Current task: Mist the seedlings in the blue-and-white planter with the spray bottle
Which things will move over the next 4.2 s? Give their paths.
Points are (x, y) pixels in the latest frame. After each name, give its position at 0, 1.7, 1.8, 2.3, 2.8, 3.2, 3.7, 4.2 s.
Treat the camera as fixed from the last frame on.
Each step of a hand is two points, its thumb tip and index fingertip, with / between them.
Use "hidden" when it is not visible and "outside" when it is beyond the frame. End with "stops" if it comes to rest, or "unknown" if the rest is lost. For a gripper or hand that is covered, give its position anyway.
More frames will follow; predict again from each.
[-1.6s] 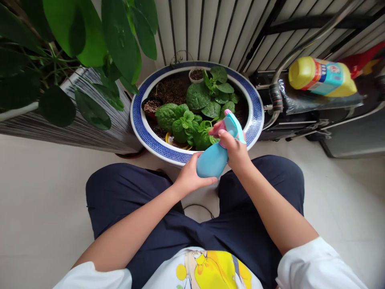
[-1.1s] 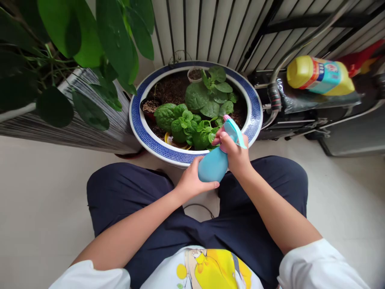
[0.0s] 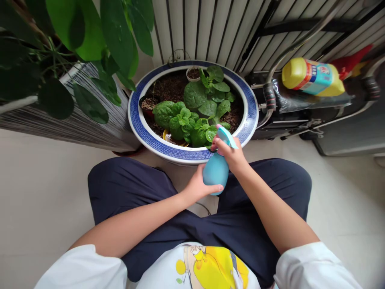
light blue spray bottle: (218, 163) (233, 181) (234, 180) (236, 170) (226, 170) (214, 175) (210, 176) (211, 172)
left hand: (224, 189)/(210, 166) (238, 206)/(228, 182) (239, 205)/(228, 180) (236, 196)/(226, 166) (227, 197)/(218, 167) (219, 200)/(209, 170) (216, 200)/(206, 170) (215, 196)/(203, 171)

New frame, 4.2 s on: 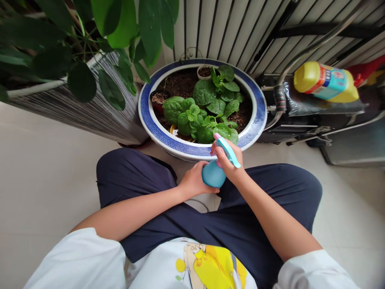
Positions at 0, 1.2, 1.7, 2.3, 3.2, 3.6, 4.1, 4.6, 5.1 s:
light blue spray bottle: (217, 167) (217, 173) (216, 172) (216, 172) (217, 174) (217, 174) (215, 182) stops
left hand: (219, 192)/(209, 167) (223, 193)/(212, 168) (223, 193)/(210, 172) (221, 193)/(209, 171) (223, 193)/(211, 172) (222, 193)/(211, 172) (223, 197)/(214, 178) stops
right hand: (216, 147)/(213, 154) (209, 168)/(200, 142) (205, 167)/(200, 154) (206, 164)/(201, 150) (205, 162)/(201, 152) (207, 163)/(202, 154) (203, 168)/(201, 164) (204, 169)/(201, 163) (203, 166)/(200, 158)

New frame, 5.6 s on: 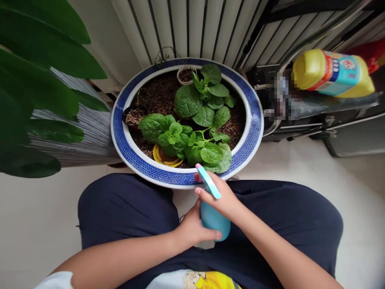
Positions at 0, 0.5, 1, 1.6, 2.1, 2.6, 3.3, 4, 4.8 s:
light blue spray bottle: (214, 211) (208, 203) (210, 206) (212, 204) (211, 206) (211, 205) (208, 202) (226, 228) (226, 232)
left hand: (222, 236)/(210, 195) (219, 228)/(206, 188) (222, 230)/(207, 192) (226, 230)/(213, 191) (224, 230)/(212, 195) (224, 230)/(213, 197) (220, 224)/(209, 192) (238, 254)/(225, 205) (234, 266)/(218, 207)
right hand: (196, 190)/(195, 174) (191, 178)/(194, 182) (189, 182)/(187, 181) (191, 183)/(193, 183) (185, 186)/(186, 182) (191, 184)/(193, 187) (193, 185)/(191, 186) (197, 200)/(199, 200) (212, 204)/(215, 209)

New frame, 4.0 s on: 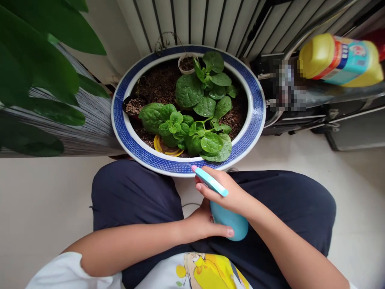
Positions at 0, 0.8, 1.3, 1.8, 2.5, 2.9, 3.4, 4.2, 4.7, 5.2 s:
light blue spray bottle: (225, 211) (225, 215) (223, 220) (229, 214) (206, 187) (202, 184) (197, 188) (189, 188) stops
left hand: (236, 234)/(224, 193) (231, 245)/(218, 194) (231, 249)/(216, 193) (215, 226)/(219, 196) (169, 129)/(170, 125) (168, 128)/(169, 123) (171, 121)/(173, 121) (165, 124)/(168, 125) (167, 126)/(169, 127) (167, 122)/(171, 121)
right hand: (198, 184)/(199, 185) (212, 187)/(215, 192) (204, 191)/(201, 187) (213, 174)/(207, 169) (189, 157)/(192, 163) (185, 156)/(188, 163) (179, 162)/(183, 166) (172, 161)/(176, 162) (178, 157)/(179, 162) (176, 160)/(179, 165)

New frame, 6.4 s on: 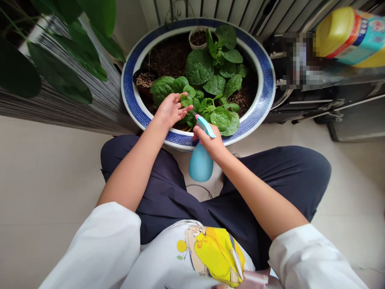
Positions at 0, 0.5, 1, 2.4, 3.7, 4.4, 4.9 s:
light blue spray bottle: (202, 156) (203, 154) (206, 152) (207, 153) (240, 149) (237, 154) (234, 151)
left hand: (180, 92)/(188, 94) (178, 94)/(189, 94) (180, 93)/(190, 94) (176, 93)/(187, 93) (176, 101)/(185, 106) (201, 107)/(204, 109) (201, 100)/(211, 105)
right hand: (195, 127)/(194, 134) (191, 125)/(192, 130) (194, 123)/(194, 131) (197, 123)/(194, 124) (241, 132)/(238, 126) (236, 138)/(232, 132) (231, 134)/(228, 130)

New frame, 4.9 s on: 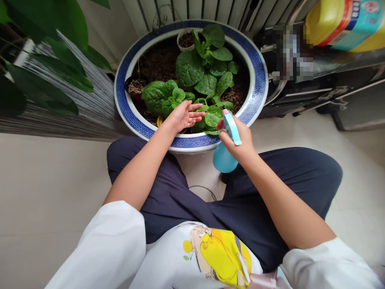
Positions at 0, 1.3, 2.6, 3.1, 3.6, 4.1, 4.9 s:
light blue spray bottle: (227, 150) (222, 152) (221, 155) (227, 154) (223, 152) (227, 155) (227, 159)
left hand: (192, 101)/(203, 106) (200, 104)/(206, 112) stops
right hand: (222, 134)/(218, 129) (214, 130)/(212, 132) (207, 133)/(208, 141) (211, 130)/(214, 136) (211, 137)/(210, 137) (212, 139)/(212, 138) (209, 144)/(211, 143)

